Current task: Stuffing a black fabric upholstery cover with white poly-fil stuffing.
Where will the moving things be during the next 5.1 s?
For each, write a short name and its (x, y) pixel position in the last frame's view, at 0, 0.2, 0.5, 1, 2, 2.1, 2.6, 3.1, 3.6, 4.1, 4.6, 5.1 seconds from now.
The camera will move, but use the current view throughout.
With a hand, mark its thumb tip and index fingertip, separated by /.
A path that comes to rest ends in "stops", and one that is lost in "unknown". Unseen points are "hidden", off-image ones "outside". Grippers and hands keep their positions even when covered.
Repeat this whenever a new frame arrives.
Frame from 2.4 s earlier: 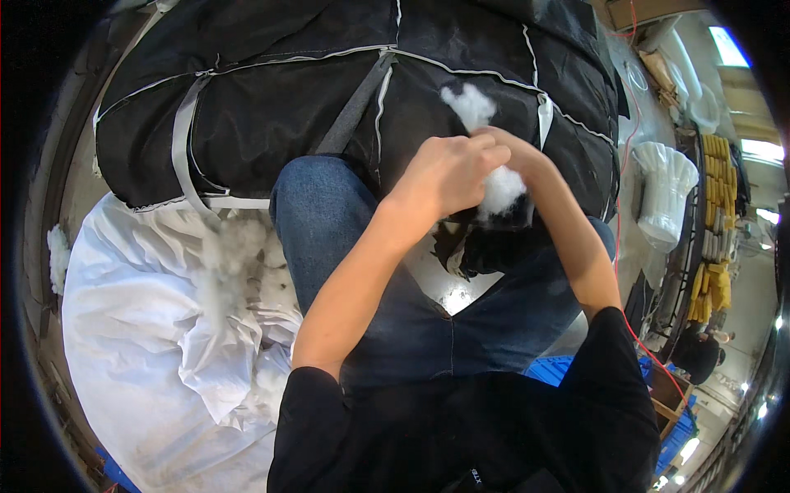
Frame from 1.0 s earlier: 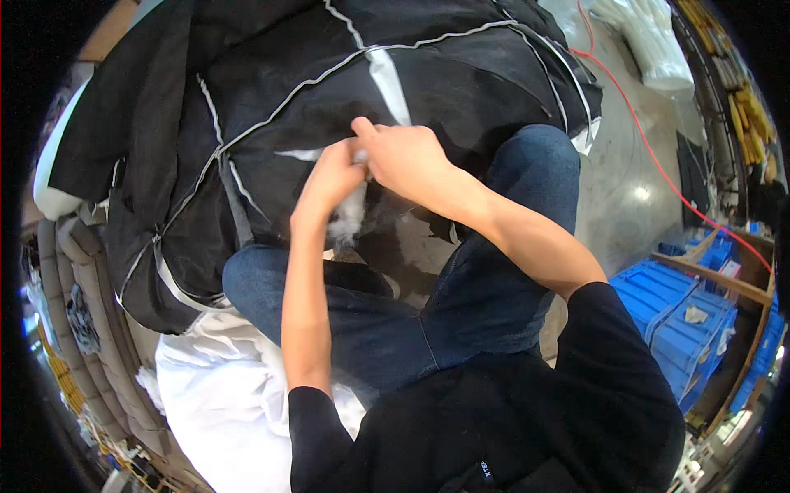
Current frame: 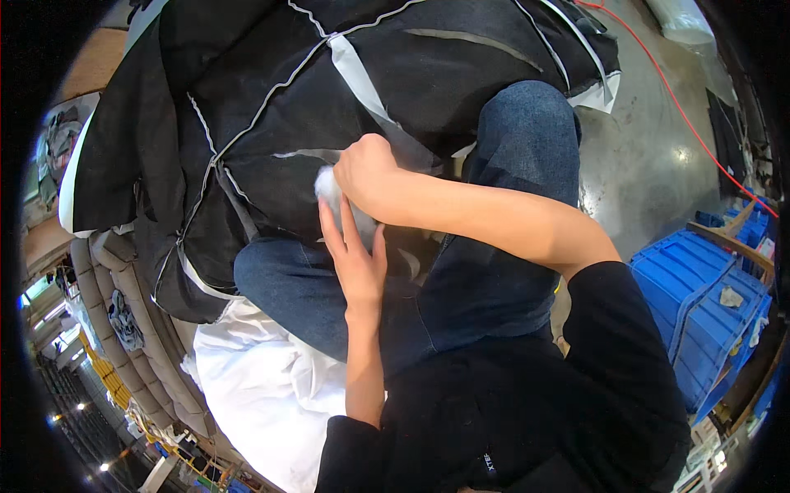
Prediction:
black fabric upholstery cover: (284, 117) (284, 117) (285, 102) (282, 101) (283, 105) (283, 101) (287, 107) (286, 114) (332, 115) (321, 111) (315, 97) (315, 97)
clump of white stuffing: (339, 197) (334, 159) (337, 178) (329, 169) hidden hidden hidden hidden hidden hidden hidden hidden
clump of white stuffing: hidden hidden hidden hidden hidden hidden hidden hidden hidden (319, 285) (289, 357) (288, 318)
left hand: (375, 227)/(344, 195) (348, 193)/(343, 167) (343, 151)/(354, 154) (322, 180)/(318, 164) (341, 176)/(341, 173) (336, 172)/(333, 165) (363, 145)/(364, 124) (352, 150)/(353, 148) (294, 306)/(281, 294) (328, 300)/(310, 294) (306, 383)/(288, 378) (303, 394)/(282, 388)
right hand: (359, 184)/(359, 180) (370, 175)/(368, 169) (361, 106)/(353, 103) (368, 116)/(359, 115) (363, 117)/(352, 114) (362, 118)/(354, 113) (351, 125)/(355, 116) (350, 122)/(348, 111) (372, 114)/(361, 104) (363, 108)/(361, 98) (289, 296)/(251, 277) (284, 313)/(262, 322)

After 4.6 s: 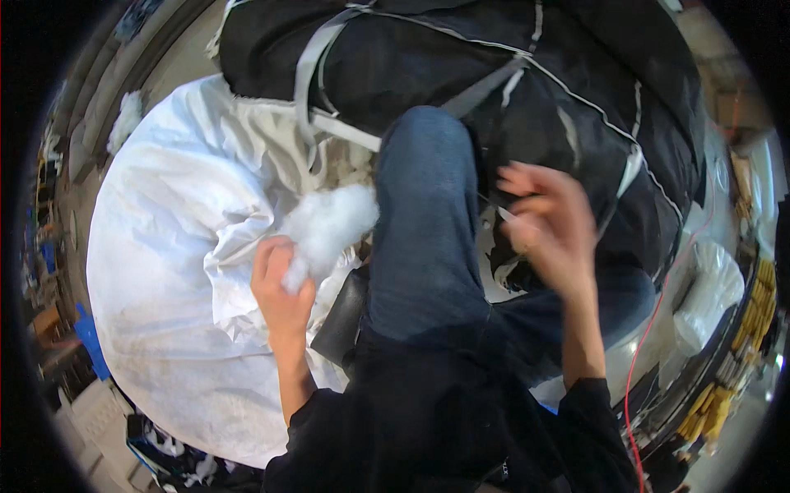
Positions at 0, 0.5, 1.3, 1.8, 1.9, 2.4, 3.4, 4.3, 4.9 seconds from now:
black fabric upholstery cover: (518, 92) (518, 92) (518, 92) (518, 92) (518, 92) (527, 88) (516, 84) (530, 94) (545, 89)
clump of white stuffing: (327, 228) (380, 198) (563, 173) (517, 224) (521, 226) (541, 239) hidden (547, 196) (565, 133)
left hand: (310, 269)/(299, 245) (247, 259)/(236, 232) (455, 198)/(486, 173) (545, 197)/(564, 174) (551, 198)/(570, 182) (554, 186)/(564, 175) (543, 189)/(548, 174) (559, 164)/(564, 160) (572, 176)/(568, 171)
right hand: (518, 228)/(528, 177) (497, 231)/(490, 215) (576, 191)/(576, 172) (549, 213)/(579, 185) (548, 222)/(577, 188) (550, 221)/(572, 188) (565, 209)/(591, 180) (557, 203)/(564, 186) (559, 163)/(578, 143)

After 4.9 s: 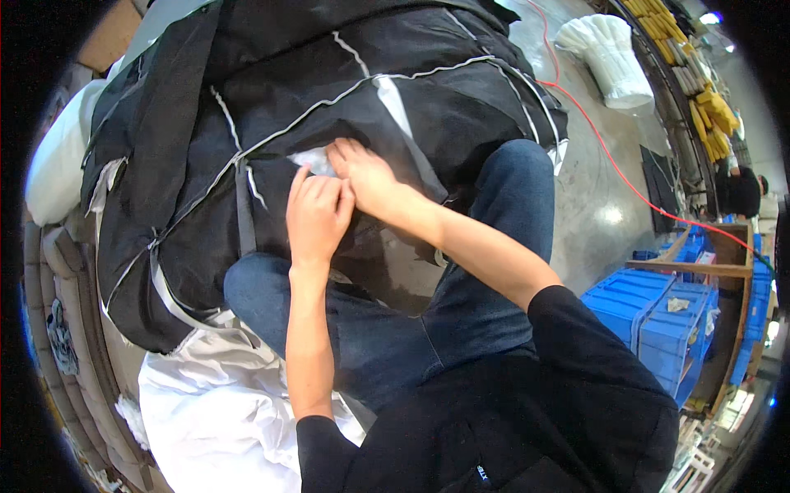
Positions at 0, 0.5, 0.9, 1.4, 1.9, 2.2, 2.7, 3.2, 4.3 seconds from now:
black fabric upholstery cover: (309, 123) (312, 129) (306, 128) (306, 131) (307, 124) (305, 126) (307, 122) (309, 126) (299, 136)
left hand: (342, 188)/(336, 189) (327, 174)/(330, 167) (306, 172)/(310, 158) (320, 182)/(310, 171) (331, 171)/(333, 156) (333, 171)/(327, 172) (324, 167)/(324, 159) (333, 171)/(332, 166) (343, 172)/(323, 158)
right hand: (340, 181)/(331, 152) (352, 201)/(333, 173) (322, 186)/(313, 179) (374, 200)/(366, 183) (340, 183)/(336, 169) (350, 206)/(344, 174) (333, 174)/(336, 170) (347, 192)/(340, 167) (425, 246)/(417, 234)

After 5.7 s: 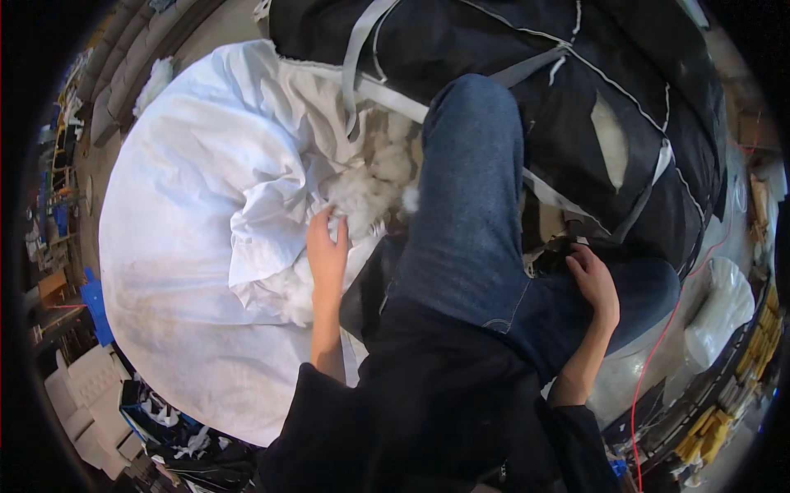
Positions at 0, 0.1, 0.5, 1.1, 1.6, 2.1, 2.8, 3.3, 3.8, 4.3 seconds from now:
clump of white stuffing: (358, 197) (358, 197) (378, 189) (316, 230) (357, 222) (587, 110) hidden hidden hidden hidden
clump of white stuffing: hidden hidden hidden hidden hidden hidden hidden (365, 224) (380, 218) (310, 231)
left hand: (350, 222)/(340, 209) (350, 225)/(327, 203) (396, 207)/(379, 183) (323, 246)/(314, 233) (358, 231)/(355, 214) (292, 225)/(278, 201) (577, 130)/(588, 114) (303, 255)/(289, 243) (378, 223)/(363, 203) (307, 228)/(301, 210)
right hand: (570, 260)/(574, 247) (570, 257)/(574, 244) (571, 253)/(576, 243) (396, 193)/(382, 174) (367, 226)/(366, 203) (594, 133)/(591, 106) (588, 163)/(601, 133) (587, 100)/(585, 99) (596, 130)/(596, 106) (512, 222)/(505, 196)

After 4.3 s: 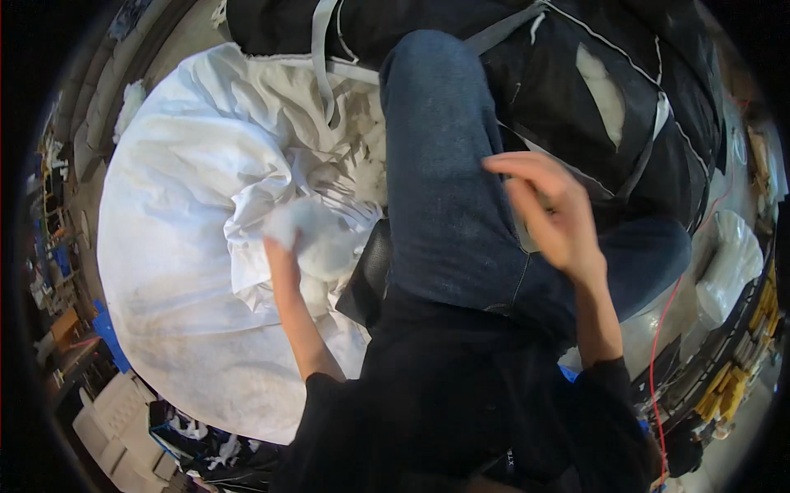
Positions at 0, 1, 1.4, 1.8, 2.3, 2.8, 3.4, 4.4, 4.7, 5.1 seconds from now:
black fabric upholstery cover: (555, 68) (555, 68) (555, 68) (555, 68) (555, 68) (555, 68) (526, 42) (530, 44) (519, 44) (518, 43)
clump of white stuffing: (302, 228) (650, 139) (645, 126) (683, 133) (606, 142) (623, 89) (598, 65) (584, 51) hidden hidden
left hand: (299, 224)/(291, 207) (627, 154)/(627, 121) (611, 116)/(610, 107) (588, 107)/(598, 102) (606, 116)/(625, 115) (603, 82)/(621, 73) (582, 103)/(597, 87) (592, 121)/(582, 113) (601, 129)/(591, 124) (601, 128)/(604, 124)
right hand: (509, 193)/(497, 167) (640, 167)/(645, 144) (653, 147)/(659, 136) (699, 154)/(695, 133) (577, 119)/(572, 112) (639, 102)/(620, 95) (583, 111)/(575, 88) (584, 92)/(575, 65) (570, 75)/(564, 53) (582, 95)/(574, 56)

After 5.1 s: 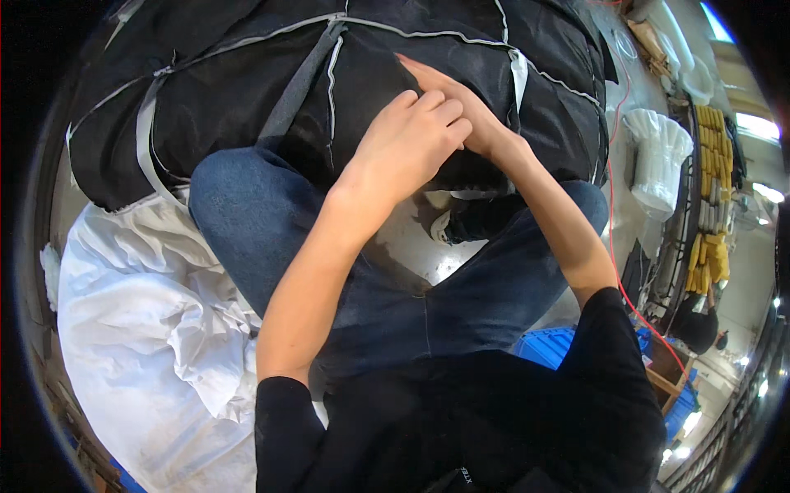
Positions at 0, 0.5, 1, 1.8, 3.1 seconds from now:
black fabric upholstery cover: (346, 68) (353, 64) (344, 60) (355, 70) (356, 84)
left hand: (452, 140)/(454, 135) (454, 138)/(461, 131) (426, 102)/(411, 51) (324, 124)/(298, 136) (329, 93)/(317, 102)
right hand: (422, 105)/(399, 63) (432, 106)/(407, 69) (440, 102)/(430, 83) (422, 80)/(405, 46) (402, 83)/(401, 43)

